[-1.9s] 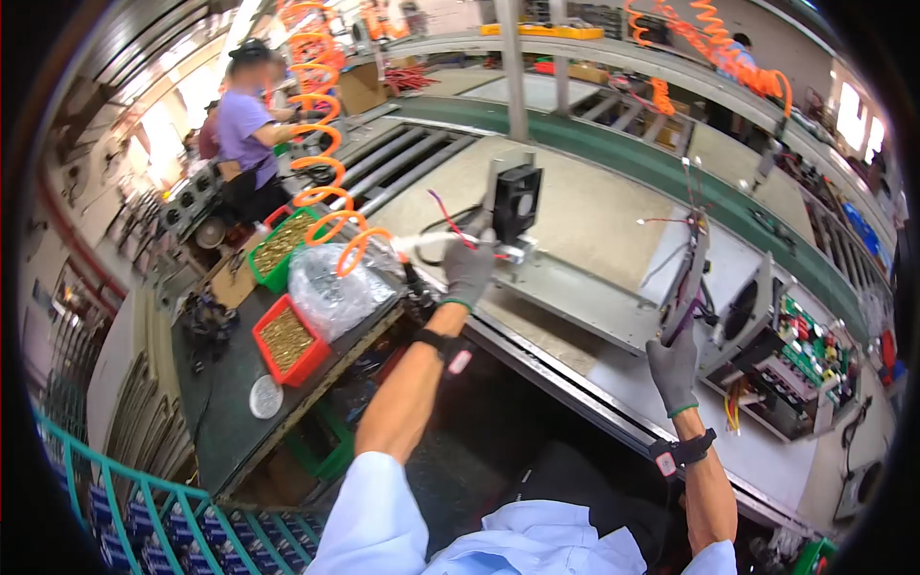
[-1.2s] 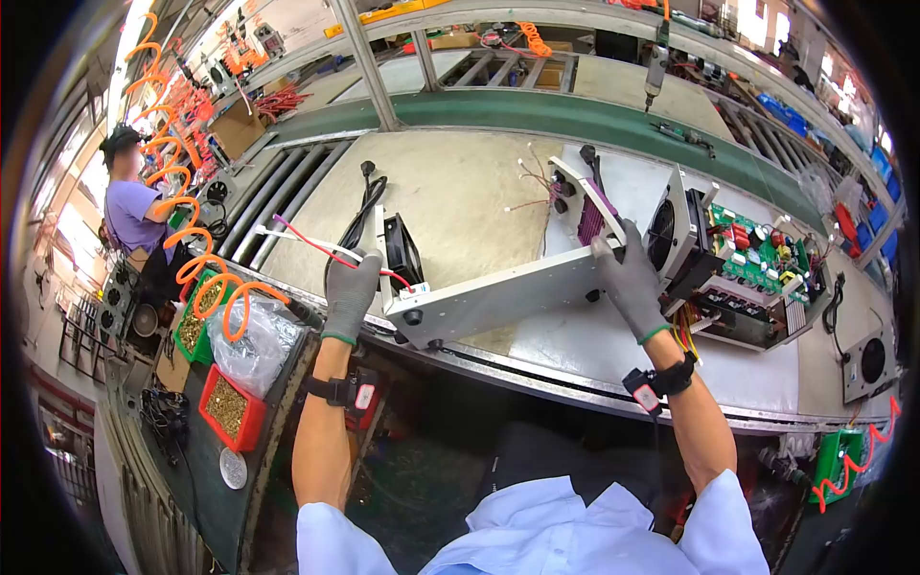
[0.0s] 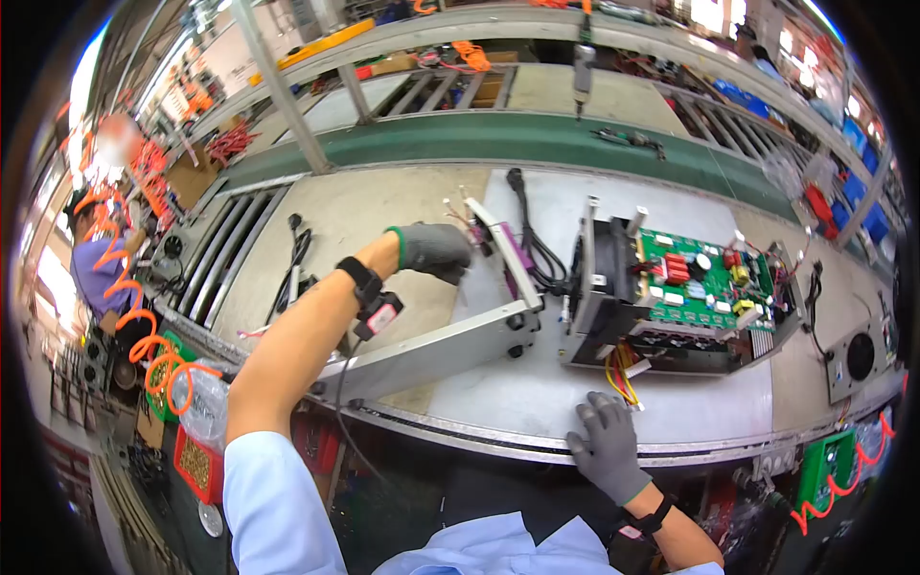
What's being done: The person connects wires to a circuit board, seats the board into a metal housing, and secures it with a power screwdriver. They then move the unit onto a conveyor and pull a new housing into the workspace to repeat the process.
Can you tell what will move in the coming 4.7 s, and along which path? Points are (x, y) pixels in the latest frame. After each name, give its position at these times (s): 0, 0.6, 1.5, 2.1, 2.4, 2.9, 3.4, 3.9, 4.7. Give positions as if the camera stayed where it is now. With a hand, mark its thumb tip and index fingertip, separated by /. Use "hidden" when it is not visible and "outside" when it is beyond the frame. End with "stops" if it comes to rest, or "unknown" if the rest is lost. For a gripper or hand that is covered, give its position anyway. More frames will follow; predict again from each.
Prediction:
grey metal housing with fan and purple panel: (428, 355) (428, 355) (428, 355) (445, 347) (437, 350) (450, 369) (426, 376) stops
left hand: (464, 255)/(470, 260) (481, 236)/(483, 199) (454, 242)/(452, 221) (406, 366)/(388, 350) (409, 364)/(386, 352) (409, 387)/(383, 375) (204, 466)/(197, 459) (201, 465)/(199, 461) (185, 464)/(182, 457)
right hand: (567, 439)/(577, 409) (584, 434)/(595, 412) (585, 434)/(593, 414) (559, 374)/(573, 365) (562, 349)/(588, 362) (579, 329)/(594, 329) (604, 340)/(611, 337) (735, 401)/(742, 392) (757, 491)/(758, 496)

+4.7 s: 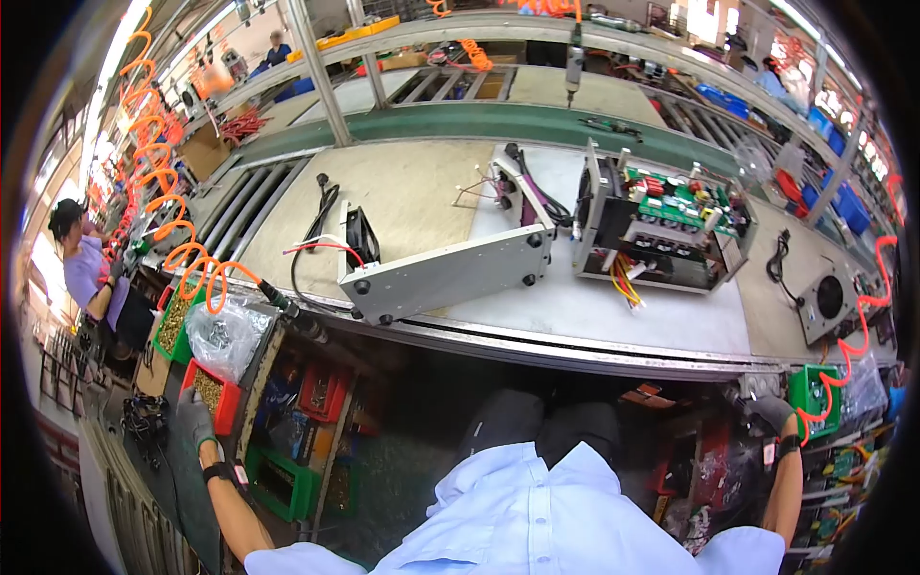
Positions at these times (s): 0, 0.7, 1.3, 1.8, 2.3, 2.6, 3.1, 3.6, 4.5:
silver pneumatic screwdriver with red coiled hose: (758, 413) (698, 395) (585, 351) (568, 359) (532, 382) (517, 393) (481, 409) (477, 392) (504, 393)
left hand: (194, 392)/(191, 387) (483, 323)/(485, 318) (506, 317)/(503, 302) (500, 312)/(499, 305) (480, 318)/(486, 330) (458, 334)/(463, 343) (413, 362)/(420, 369) (320, 359)/(324, 355) (211, 332)/(212, 327)
right hand: (749, 412)/(751, 419) (720, 437)/(717, 414) (591, 384)/(594, 370) (570, 395)/(572, 377) (538, 416)/(543, 389) (534, 428)/(525, 411) (500, 440)/(490, 428) (488, 431)/(487, 408) (512, 429)/(514, 408)

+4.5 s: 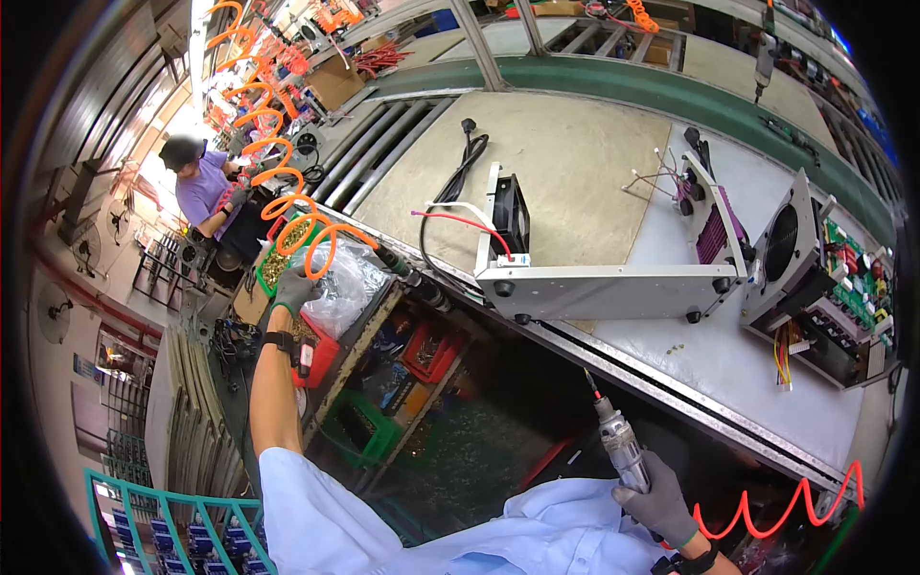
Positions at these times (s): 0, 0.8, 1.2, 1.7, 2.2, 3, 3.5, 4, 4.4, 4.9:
silver pneumatic screwdriver with red coiled hose: (624, 448) (675, 442) (697, 447) (683, 430) (670, 397) (658, 398) (662, 393) (718, 438) (704, 451) (658, 460)
handful of small white standoffs: hidden (612, 357) (653, 345) stops
left hand: (316, 281)/(319, 276) (606, 360)/(609, 355) (634, 343)/(642, 324) (621, 341)/(626, 330) (644, 231)/(643, 233) (650, 268)/(650, 272) (654, 267)/(650, 272) (689, 343)/(690, 330) (693, 351)/(692, 346) (638, 373)/(635, 377)
right hand: (614, 494)/(626, 467) (659, 487)/(673, 458) (679, 488)/(692, 467) (667, 473)/(678, 445) (653, 440)/(659, 421) (644, 432)/(637, 433) (650, 425)/(643, 430) (699, 468)/(699, 461) (687, 484)/(688, 472) (645, 503)/(657, 477)

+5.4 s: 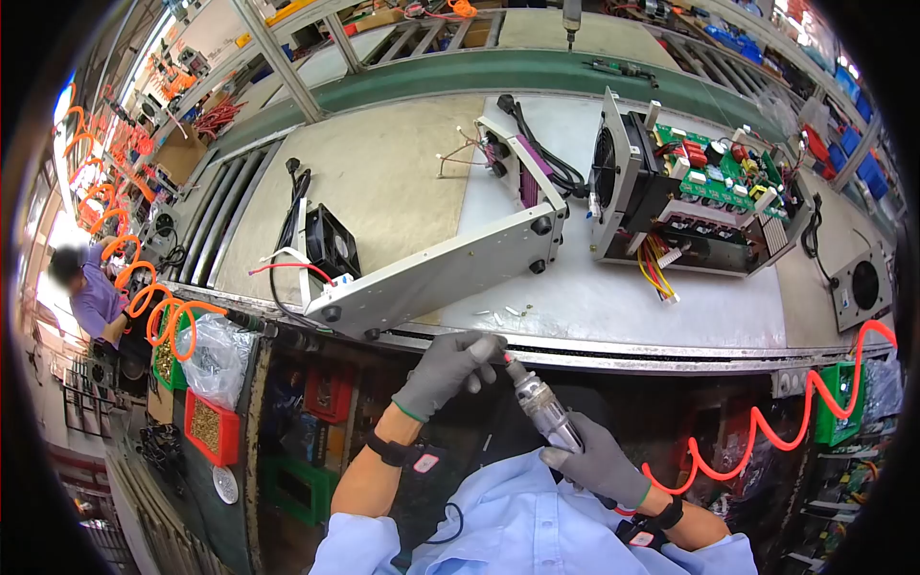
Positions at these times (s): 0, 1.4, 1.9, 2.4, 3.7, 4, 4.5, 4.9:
grey metal housing with fan and purple panel: (438, 276) (439, 280) (438, 279) (438, 276) (461, 254) stops
silver pneumatic screwdriver with red coiled hose: (546, 411) (434, 389) (416, 390) (412, 393) (552, 391) (598, 390) (595, 392) (584, 393)
left hand: (491, 341)/(496, 340) (373, 262)/(367, 271) (380, 270)/(376, 279) (383, 271)/(374, 280) (490, 279)/(486, 267) (526, 306)/(528, 299) (530, 305)/(531, 297) (530, 306)/(531, 311)
right hand: (545, 453)/(553, 432) (424, 430)/(438, 414) (410, 430)/(421, 431) (406, 423)/(414, 433) (544, 432)/(550, 417) (587, 427)/(592, 416) (589, 427)/(590, 413) (582, 435)/(585, 412)

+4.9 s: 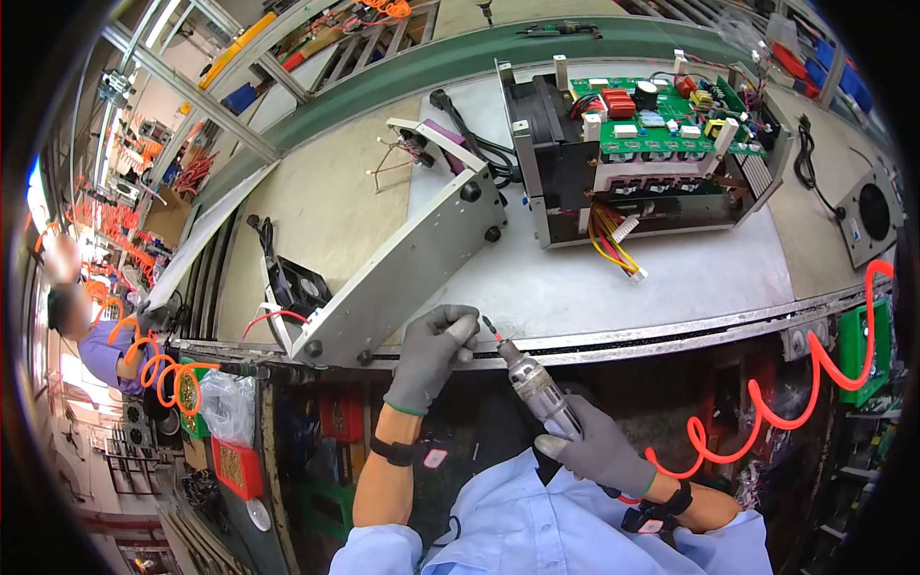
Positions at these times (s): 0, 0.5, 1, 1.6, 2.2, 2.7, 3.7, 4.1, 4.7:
grey metal housing with fan and purple panel: (402, 272) (402, 272) (402, 272) (402, 272) (402, 272) (404, 279) (419, 292) (417, 290) (399, 265)
silver pneumatic screwdriver with red coiled hose: (542, 397) (515, 420) (505, 417) (507, 386) (443, 390) (443, 389) (436, 387) (435, 390) (518, 401)
left hand: (468, 316)/(476, 318) (441, 347)/(448, 360) (433, 345)/(446, 353) (443, 334)/(443, 324) (318, 265)/(326, 269) (360, 280)/(356, 286) (372, 312)/(373, 309) (380, 299)/(377, 307) (439, 287)/(435, 281)
right hand: (539, 444)/(550, 415) (519, 466)/(530, 441) (508, 462)/(519, 445) (499, 427)/(513, 413) (438, 427)/(454, 416) (439, 424)/(454, 415) (433, 422)/(441, 414) (431, 421)/(443, 415) (515, 444)/(527, 422)

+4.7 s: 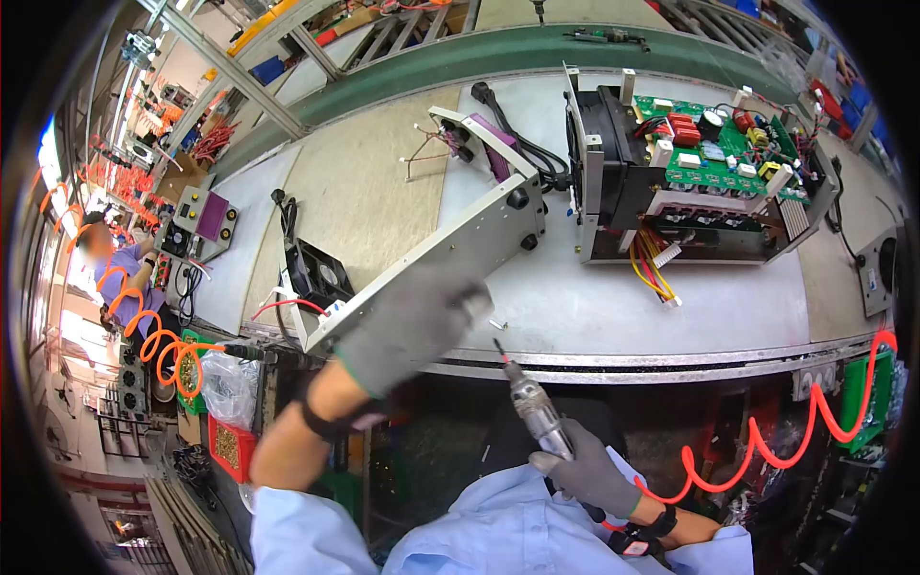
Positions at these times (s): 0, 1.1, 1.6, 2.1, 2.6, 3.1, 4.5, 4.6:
grey metal housing with fan and purple panel: (438, 256) (438, 256) (438, 256) (444, 277) (443, 303) (446, 308) stops
silver pneumatic screwdriver with red coiled hose: (539, 417) (544, 429) (557, 401) (538, 395) (528, 398) (523, 394) stops
left hand: (479, 297)/(475, 289) (490, 338)/(501, 345) (491, 329)/(494, 312) (411, 260)/(409, 255) (448, 234)/(446, 237) (478, 287)/(465, 290) (461, 295)/(456, 293) (460, 295)/(457, 293)
right hand: (533, 460)/(544, 437) (540, 474)/(549, 449) (549, 443)/(557, 430) (530, 436)/(539, 424) (520, 437)/(529, 428) (515, 432)/(524, 418) stops

